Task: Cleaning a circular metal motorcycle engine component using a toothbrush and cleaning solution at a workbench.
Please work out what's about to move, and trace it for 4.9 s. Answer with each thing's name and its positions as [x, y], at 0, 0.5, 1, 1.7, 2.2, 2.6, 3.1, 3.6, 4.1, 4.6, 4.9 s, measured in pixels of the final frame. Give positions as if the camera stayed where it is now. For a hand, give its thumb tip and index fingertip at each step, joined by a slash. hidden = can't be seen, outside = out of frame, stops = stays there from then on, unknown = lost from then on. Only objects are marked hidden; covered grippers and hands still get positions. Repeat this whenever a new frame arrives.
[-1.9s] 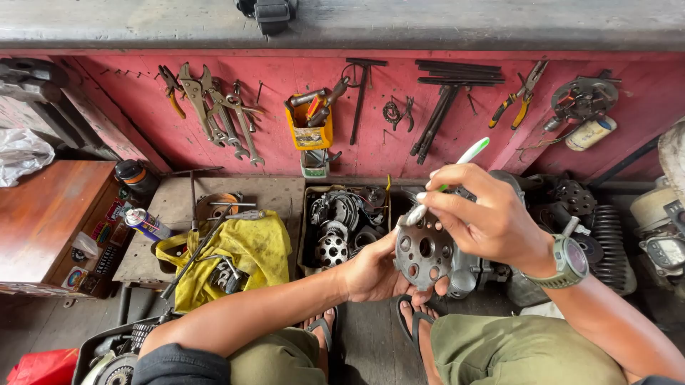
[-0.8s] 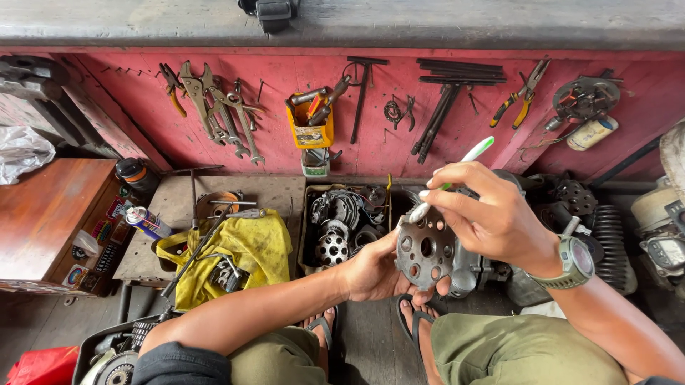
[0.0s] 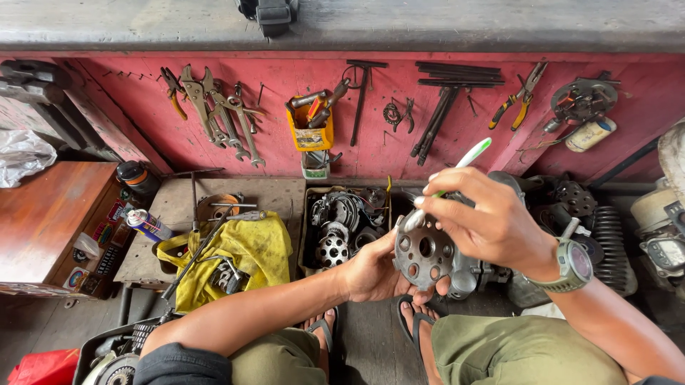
white and green toothbrush: [445, 187] [441, 193] [441, 193] [445, 187] [441, 192] [446, 187] [442, 186] [435, 198] [443, 192] [448, 187] [448, 188]
right hand: [433, 207]/[418, 205] [431, 213]/[414, 214] [432, 212]/[415, 214] [434, 205]/[419, 203] [432, 210]/[414, 211] [436, 202]/[418, 202] [433, 202]/[416, 203] [426, 214]/[407, 214] [434, 209]/[418, 209] [435, 203]/[426, 198] [436, 204]/[430, 202]

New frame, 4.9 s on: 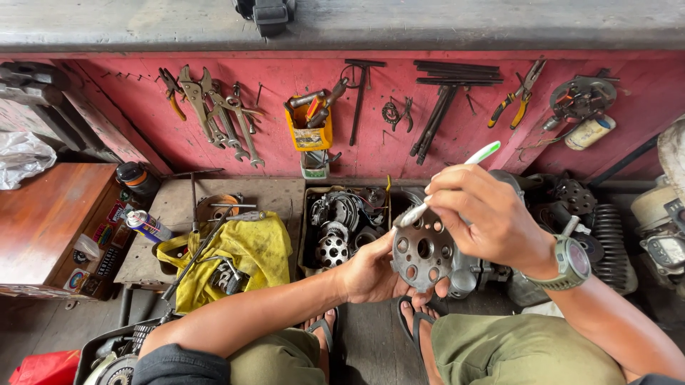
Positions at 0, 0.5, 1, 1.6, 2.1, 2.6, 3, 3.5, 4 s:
white and green toothbrush: [446, 187] [442, 190] [440, 198] [447, 194] [449, 188] [441, 199] [445, 191] [439, 201] [445, 193]
right hand: [434, 203]/[429, 202] [430, 205]/[426, 205] [429, 217]/[418, 219] [432, 212]/[422, 215] [436, 204]/[426, 208] [430, 217]/[417, 224] [431, 209]/[421, 211] [427, 220]/[416, 225] [432, 211]/[420, 212]

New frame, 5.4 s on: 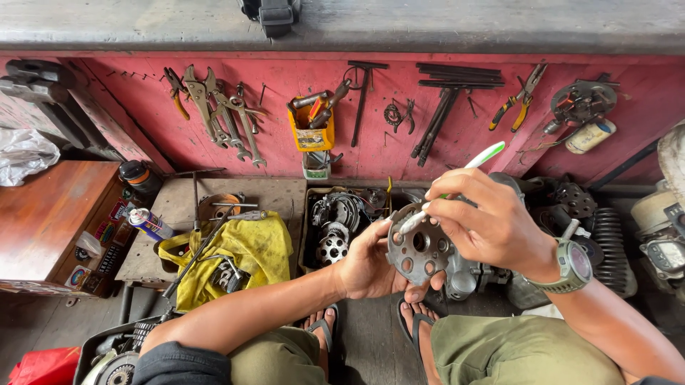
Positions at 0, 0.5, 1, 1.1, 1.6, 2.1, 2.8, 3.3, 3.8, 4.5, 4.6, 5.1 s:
left hand: [389, 220]/[440, 254] [392, 221]/[446, 252] [394, 216]/[449, 255] [391, 217]/[448, 256] [393, 217]/[448, 258] [394, 217]/[447, 258] [393, 222]/[448, 261] [396, 222]/[448, 268] [400, 222]/[454, 260] [398, 225]/[449, 257] stops

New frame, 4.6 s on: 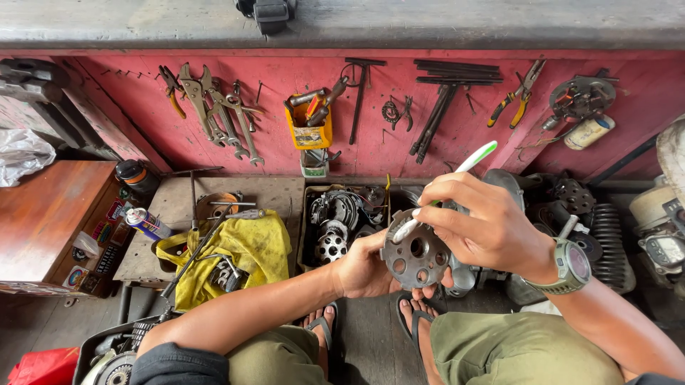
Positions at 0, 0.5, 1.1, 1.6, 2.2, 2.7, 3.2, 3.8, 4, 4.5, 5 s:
right hand: [430, 212]/[416, 219] [428, 209]/[416, 212] [427, 212]/[415, 218] [432, 203]/[422, 209] [429, 207]/[419, 211] [433, 201]/[424, 205] [426, 210]/[413, 215] [427, 206]/[419, 210] [424, 215]/[411, 223] [429, 205]/[421, 208] [430, 203]/[422, 205]

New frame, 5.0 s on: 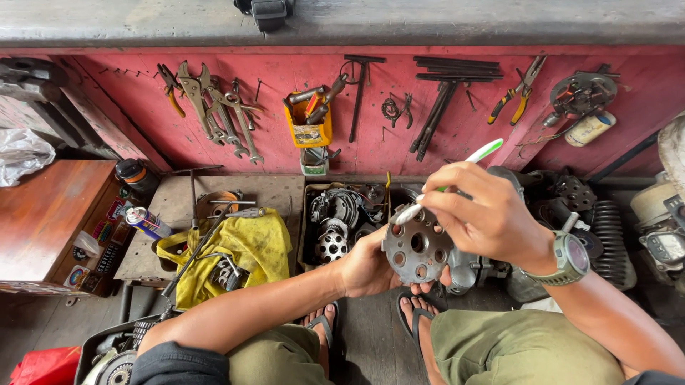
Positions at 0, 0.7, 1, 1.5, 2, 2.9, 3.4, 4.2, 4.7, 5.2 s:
white and green toothbrush: [446, 185] [442, 192] [441, 193] [448, 184] [441, 192] [444, 188] [437, 197] [446, 188] [445, 186] [440, 194]
right hand: [431, 201]/[423, 203] [426, 207]/[417, 212] [427, 208]/[418, 213] [434, 198]/[425, 202] [426, 207]/[413, 211] [428, 205]/[418, 208] [423, 212]/[413, 217] [430, 204]/[421, 207] [429, 199]/[421, 205] [427, 204]/[417, 214]

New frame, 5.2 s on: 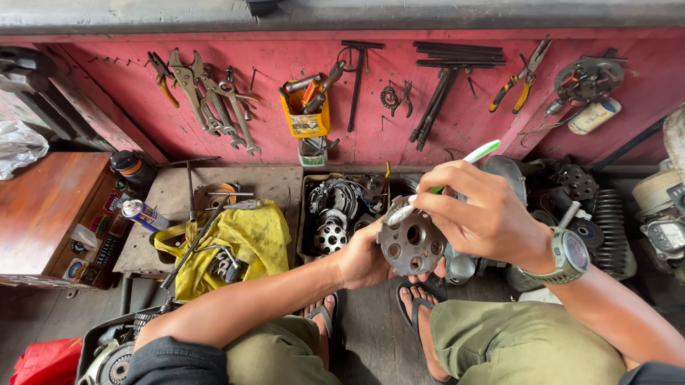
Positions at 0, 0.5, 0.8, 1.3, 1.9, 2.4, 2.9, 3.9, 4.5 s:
round perforated metal engine part: [411, 236] [410, 233] [410, 232] [405, 225] [401, 224] [401, 223] stops
white and green toothbrush: [441, 185] [455, 171] [453, 171] [455, 160] stops
left hand: [394, 205]/[442, 242] [389, 204]/[441, 239] [388, 204]/[442, 234] [382, 194]/[438, 222] [373, 197]/[434, 216] [369, 203]/[430, 218] [362, 192]/[427, 218] [373, 200]/[418, 189] [370, 199]/[416, 186]
right hand: [428, 196]/[417, 206] [436, 183]/[430, 188] [437, 183]/[428, 189] [434, 180]/[418, 183] [432, 180]/[417, 189] [434, 180]/[419, 189] [427, 191]/[417, 197] [437, 194]/[421, 189] [442, 187]/[422, 186]

